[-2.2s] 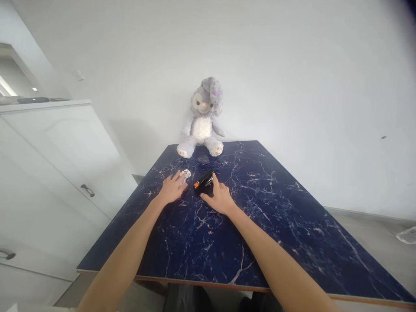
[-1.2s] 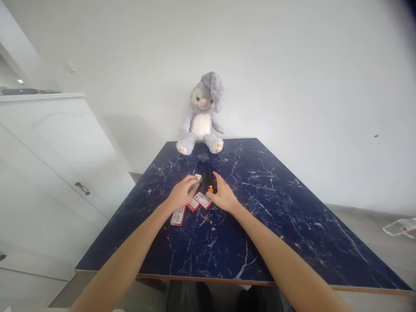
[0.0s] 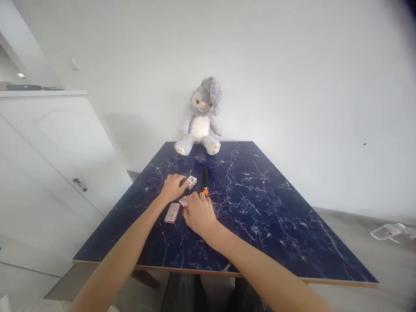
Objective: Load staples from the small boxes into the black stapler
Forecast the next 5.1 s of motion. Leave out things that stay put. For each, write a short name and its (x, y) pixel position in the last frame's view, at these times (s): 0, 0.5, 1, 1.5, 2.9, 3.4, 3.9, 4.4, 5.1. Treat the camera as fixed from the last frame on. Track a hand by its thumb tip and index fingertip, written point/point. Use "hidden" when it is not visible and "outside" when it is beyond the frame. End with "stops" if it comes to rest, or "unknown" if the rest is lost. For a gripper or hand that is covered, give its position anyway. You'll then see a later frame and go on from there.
black stapler with orange button: (205, 182) (205, 182) (205, 182) (205, 182) (207, 180) (210, 184) (207, 186) (206, 187) (209, 192)
small white staple box: (191, 182) (196, 179) (200, 176) stops
red and white staple box: (172, 213) (172, 213) (173, 210) hidden hidden (197, 181) (195, 182) (199, 181) (203, 184)
red and white staple box: (185, 201) (184, 215) (203, 222) (222, 191) (215, 199) (215, 201) (215, 201) (220, 206) (220, 206)
red and white staple box: hidden hidden (209, 208) hidden (225, 188) (231, 193) hidden hidden (231, 194)
left hand: (189, 181)/(189, 179) (205, 187)/(205, 175) (173, 209)/(168, 197) (198, 179)/(197, 172) (205, 186)/(202, 182) (202, 185)/(200, 177) (195, 181)/(193, 180) (203, 197)/(201, 190) (198, 184)/(201, 183)
right hand: (186, 209)/(188, 203) (186, 223)/(192, 208) (205, 232)/(210, 219) (223, 196)/(225, 189) (219, 205)/(216, 193) (233, 197)/(226, 184) (221, 203)/(216, 197) (220, 196)/(223, 196) (222, 197)/(219, 187)

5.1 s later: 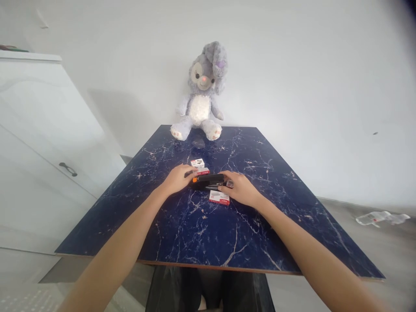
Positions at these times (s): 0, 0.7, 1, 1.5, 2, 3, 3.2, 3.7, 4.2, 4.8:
black stapler with orange button: (209, 182) (216, 180) (215, 181) (216, 182) (220, 182) stops
red and white staple box: (202, 172) (196, 191) (194, 194) (194, 194) (194, 194) (211, 181) (210, 178) (206, 174) (201, 168) (205, 173)
red and white staple box: (229, 184) (229, 184) (229, 184) (238, 187) (246, 191) (257, 191) (257, 191) hidden hidden hidden
left hand: (196, 172)/(199, 171) (198, 176)/(195, 184) (196, 175)/(198, 177) (196, 181)/(199, 178) (189, 186)/(193, 180) (203, 181)/(207, 175) (204, 177)/(205, 173) (199, 168)/(200, 164) (195, 163)/(198, 163) (203, 172)/(202, 169)
right hand: (222, 186)/(219, 176) (223, 185)/(219, 172) (230, 185)/(223, 178) (222, 188)/(226, 187) (238, 187)/(236, 182) (220, 187)/(215, 174) (220, 186)/(218, 169) (222, 183)/(221, 168) (227, 179)/(222, 173) (223, 181)/(219, 174)

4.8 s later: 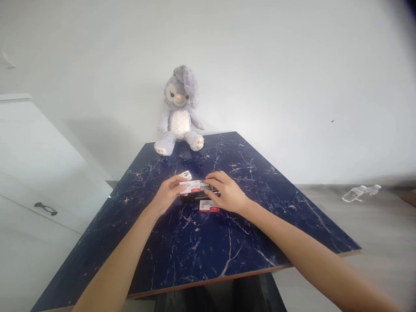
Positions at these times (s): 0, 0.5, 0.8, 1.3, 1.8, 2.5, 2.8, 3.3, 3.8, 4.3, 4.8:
red and white staple box: (190, 186) (190, 188) (190, 188) (193, 191) (190, 180) (197, 186) (199, 187) (199, 187) (193, 198) (186, 222) (184, 215)
left hand: (187, 186)/(187, 183) (187, 187)/(186, 185) (188, 188)/(186, 185) (190, 190)/(190, 188) (185, 181)/(183, 180) (197, 189)/(195, 180) (197, 190)/(197, 184) (199, 191)/(198, 182) (198, 195)/(198, 189) (195, 218)/(200, 212) (186, 190)/(184, 195)
right hand: (207, 191)/(202, 185) (207, 191)/(206, 187) (208, 191)/(205, 189) (209, 184)/(207, 183) (218, 175)/(212, 174) (210, 182)/(203, 179) (209, 183)/(205, 182) (209, 186)/(205, 182) (213, 184)/(207, 179) (216, 181)/(214, 178) (215, 191)/(214, 188)

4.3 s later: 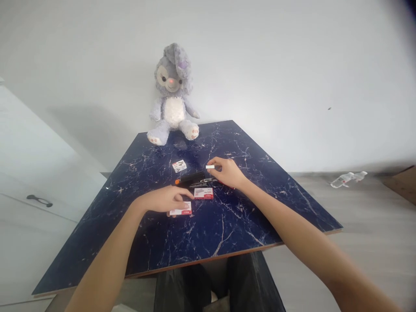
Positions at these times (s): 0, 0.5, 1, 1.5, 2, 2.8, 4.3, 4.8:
black stapler with orange button: (192, 179) (192, 180) (192, 180) (193, 181) (190, 181) (189, 180) (206, 183) (206, 184)
red and white staple box: (181, 209) (179, 202) (179, 202) (179, 202) (179, 202) (179, 202) (179, 202) (192, 193)
left hand: (189, 204)/(194, 199) (180, 178)/(179, 183) (181, 181)/(182, 179) (180, 182)/(182, 179) (179, 189)/(182, 180) (178, 191)/(181, 181) (201, 203)/(204, 192) (193, 197)/(195, 189)
right hand: (210, 169)/(208, 166) (209, 178)/(209, 176) (210, 180)/(209, 178) (211, 180)/(210, 179) (220, 176)/(211, 175) (209, 178)/(202, 172) (213, 172)/(204, 168) (215, 172)/(207, 168)

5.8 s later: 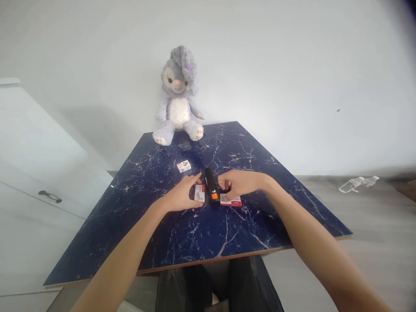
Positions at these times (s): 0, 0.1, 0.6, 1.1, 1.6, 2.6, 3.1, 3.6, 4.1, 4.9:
small white staple box: (184, 166) (184, 166) (184, 166) (184, 166) (184, 166) (184, 166) (184, 166) (184, 166) (184, 166) (194, 175)
red and white staple box: (200, 193) (200, 193) (202, 193) (205, 203) stops
red and white staple box: (231, 200) (232, 200) (230, 189) (208, 183) (202, 193) (204, 198) stops
red and white staple box: hidden hidden hidden hidden (234, 186) (203, 168) (200, 177) (202, 181) (202, 191) (203, 191)
left hand: (204, 205)/(204, 173) (203, 204)/(203, 173) (208, 206)/(207, 173) (208, 198)/(203, 185) (205, 202)/(202, 188) (199, 179)/(199, 174) (196, 179)/(194, 174) (203, 195)/(201, 168) (202, 202)/(201, 182) (192, 178)/(194, 173)
right hand: (228, 197)/(227, 190) (228, 201)/(228, 193) (224, 187)/(225, 181) (205, 175)/(210, 173) (222, 179)/(221, 173) (208, 174)/(209, 170) (203, 188)/(198, 170) (204, 193)/(201, 171) (213, 170)/(206, 165) (207, 174)/(203, 168)

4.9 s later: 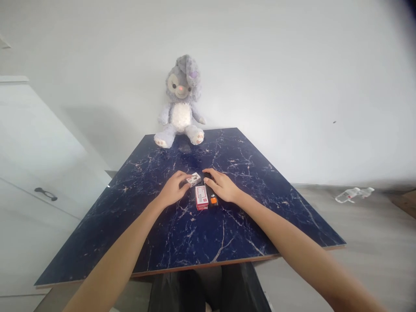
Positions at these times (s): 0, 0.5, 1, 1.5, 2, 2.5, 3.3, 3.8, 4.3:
black stapler with orange button: (212, 194) (212, 192) (212, 192) (249, 165) (262, 157) (259, 161) (236, 160) (223, 160) (160, 170)
small white staple box: (194, 179) (200, 180) (201, 181) (237, 164) (247, 157) (247, 157) (244, 157) (215, 157) (158, 162)
red and white staple box: (202, 195) (202, 195) (202, 196) (240, 173) (253, 165) (253, 165) (231, 165) (217, 165) (152, 171)
left hand: (191, 182)/(194, 177) (195, 182)/(197, 178) (199, 210)/(193, 175) (240, 186)/(231, 159) (245, 177)/(245, 165) (187, 178)/(188, 173) (188, 180)/(191, 176) (151, 168)/(155, 168) (150, 169)/(153, 167)
right hand: (207, 179)/(203, 173) (208, 178)/(204, 172) (208, 179)/(208, 172) (248, 170)/(248, 162) (270, 158)/(270, 151) (203, 179)/(200, 175) (245, 151)/(256, 141) (220, 158)/(223, 157) (157, 164)/(164, 164)

